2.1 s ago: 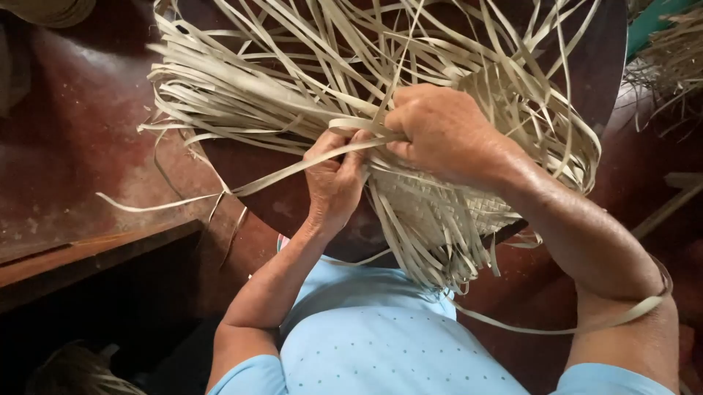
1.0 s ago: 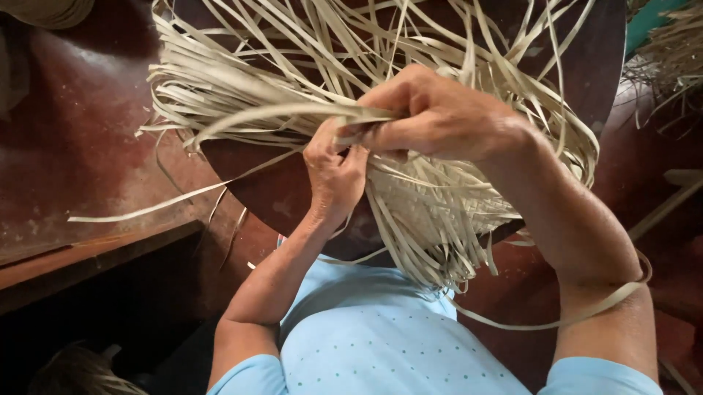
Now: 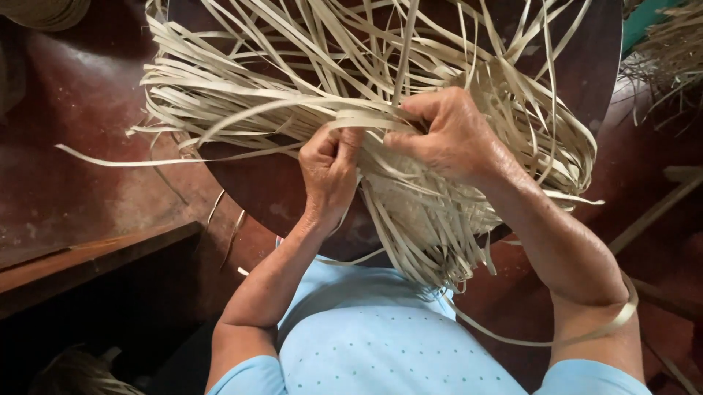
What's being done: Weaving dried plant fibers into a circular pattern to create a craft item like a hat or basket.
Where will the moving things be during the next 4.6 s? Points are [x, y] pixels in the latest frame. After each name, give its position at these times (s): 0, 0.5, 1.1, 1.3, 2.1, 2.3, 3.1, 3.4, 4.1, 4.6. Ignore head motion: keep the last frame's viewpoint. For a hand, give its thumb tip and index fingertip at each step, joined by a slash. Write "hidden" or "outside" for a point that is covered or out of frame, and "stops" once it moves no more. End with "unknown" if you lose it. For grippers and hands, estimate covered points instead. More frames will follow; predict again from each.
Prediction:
partly woven straw hat with loose strands: [445, 181] [467, 146] [438, 135] [437, 132] [451, 129] [456, 128] [463, 129] [466, 130] [442, 155] [442, 155]
single dried palm strip: hidden hidden hidden hidden hidden hidden hidden hidden [300, 136] [333, 150]
left hand: [355, 123]/[353, 154] [353, 134]/[358, 145] [191, 45]/[178, 40] [236, 110]/[128, 114] [233, 15]/outside outside/[264, 19] outside outside [346, 202]/[352, 198] [154, 150]/[128, 158]
right hand: [377, 142]/[408, 147] [361, 167]/[354, 149] [406, 161]/[428, 187] [414, 158]/[430, 180] [403, 164]/[424, 171] [403, 164]/[422, 171] [402, 162]/[428, 171] [402, 162]/[428, 171] [401, 201]/[402, 164] [499, 131]/[492, 148]

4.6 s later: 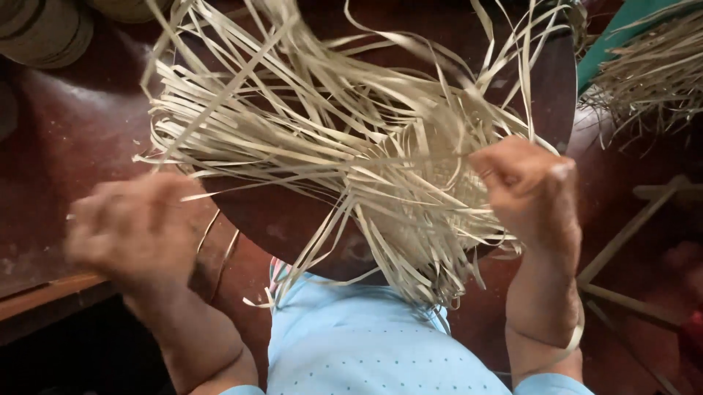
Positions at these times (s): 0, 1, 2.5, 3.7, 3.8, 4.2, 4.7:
single dried palm strip: [330, 170] [289, 188] [385, 225] [306, 252] [335, 201] [364, 208] [341, 164]
left hand: [166, 171]/[141, 179] [85, 178]/[82, 180] [266, 181]/[259, 181] [194, 277]/[202, 273] [142, 215]/[138, 228] [296, 159]/[293, 158] [333, 156]/[331, 154]
right hand: [477, 151]/[472, 167] [636, 187]/[635, 194] [484, 226]/[489, 182] [424, 232]/[423, 234] [483, 195]/[487, 186] [548, 126]/[547, 106] [379, 184]/[373, 171]

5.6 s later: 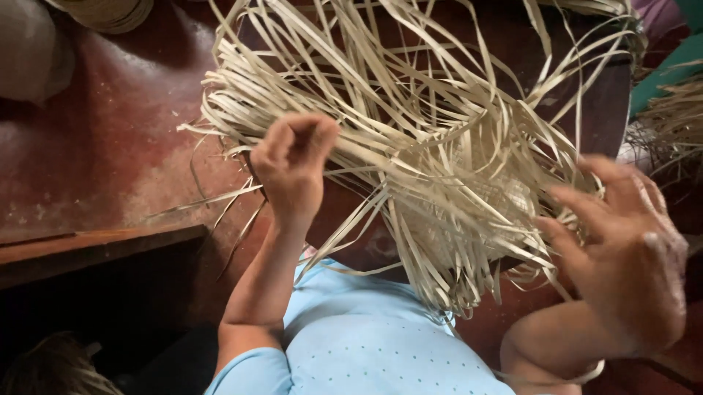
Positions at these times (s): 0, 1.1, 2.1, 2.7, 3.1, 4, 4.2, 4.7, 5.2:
single dried palm strip: [401, 178] [432, 191] [442, 172] [483, 198] [456, 185] [429, 202] [409, 197] [407, 220] [396, 210]
left hand: [338, 130]/[334, 135] [420, 199]/[435, 166] [252, 119]/[230, 61] [451, 195]/[448, 193] [432, 197]/[428, 200] [388, 185]/[394, 184] [379, 190]/[393, 185] [406, 219]/[421, 185] [399, 236]/[397, 224]
right hand: [537, 217]/[549, 197] [437, 191]/[450, 212] [485, 206]/[485, 204] [513, 235]/[532, 213] [486, 270]/[490, 237] [486, 214]/[479, 199] [438, 208]/[427, 191] [402, 222]/[397, 217] [405, 218]/[396, 218]

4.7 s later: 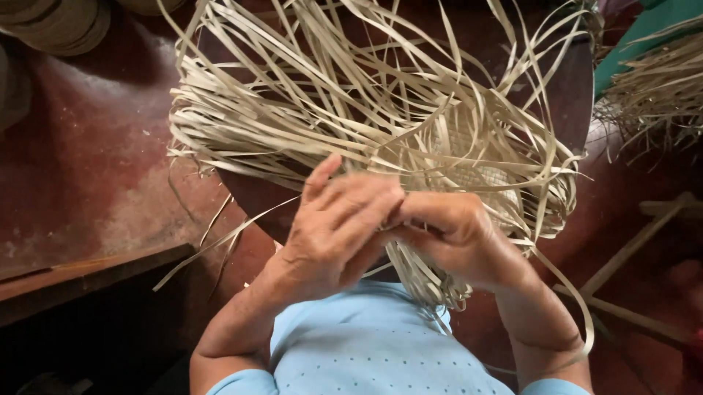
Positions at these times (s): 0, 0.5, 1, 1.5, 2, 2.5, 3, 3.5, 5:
single dried palm strip: [390, 225] [379, 215] [349, 201] [340, 233] [341, 204] [332, 229] [368, 224] [368, 167] [412, 173]
left hand: [389, 224]/[399, 189] [384, 242]/[381, 230] [286, 182]/[287, 186] [333, 211]/[327, 205] [148, 223]/[150, 228] [255, 292]/[296, 251] [343, 217]/[343, 215] [364, 253]/[373, 201] [268, 110]/[182, 76]
right hand: [385, 228]/[380, 223] [389, 223]/[380, 223] [422, 230]/[415, 235] [380, 255]/[371, 254] [434, 212]/[421, 198] [373, 266]/[355, 235] [390, 241]/[377, 230] [406, 232]/[407, 230] [476, 215]/[475, 205]

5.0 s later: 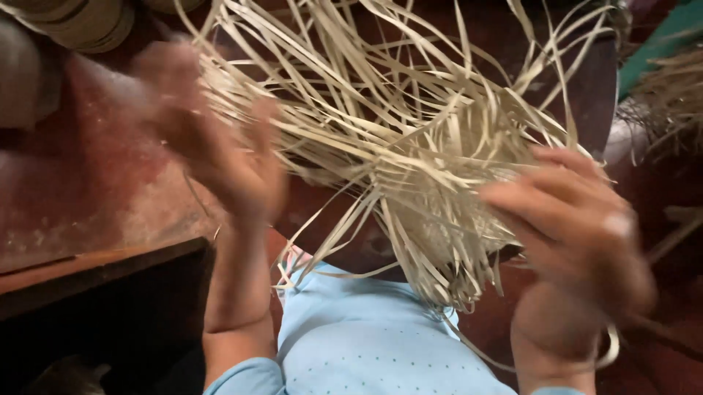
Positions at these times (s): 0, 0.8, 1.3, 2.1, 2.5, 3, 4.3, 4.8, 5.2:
partly woven straw hat with loose strands: [453, 170] [454, 182] [442, 186] [456, 188] [456, 189] [456, 187] [455, 196] [457, 186] [459, 189]
single dried palm strip: [423, 170] [393, 177] [393, 167] hidden hidden hidden hidden hidden hidden
left hand: [279, 103]/[195, 68] [372, 175]/[366, 185] [366, 169]/[364, 166] [375, 161]/[374, 166] [373, 160]/[372, 167] [372, 156]/[364, 173] [375, 152]/[379, 157] [371, 155]/[373, 163] [374, 150]/[370, 166]
right hand: [488, 215]/[487, 205] [431, 148]/[437, 159] [423, 162]/[423, 161] [363, 151]/[364, 161] [369, 143]/[365, 153] [358, 142]/[372, 148] [388, 166]/[411, 170] [388, 145]/[366, 156] [375, 146]/[412, 144]

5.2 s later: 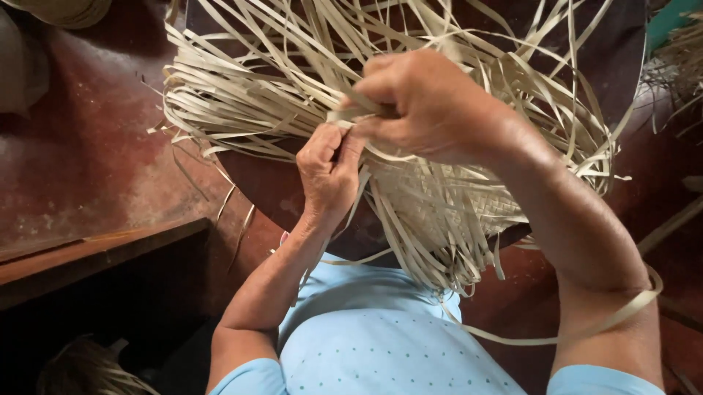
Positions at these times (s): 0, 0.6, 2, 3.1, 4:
partly woven straw hat with loose strands: [450, 173] [456, 171] [453, 145] [451, 150] [430, 150]
left hand: [360, 129]/[356, 147] [357, 123]/[357, 150] [209, 22]/[218, 27] [376, 149]/[366, 149] unknown
right hand: [356, 127]/[396, 124] [384, 148]/[408, 157] [434, 173]/[427, 177] [582, 165]/[596, 191] [394, 169]/[399, 163]

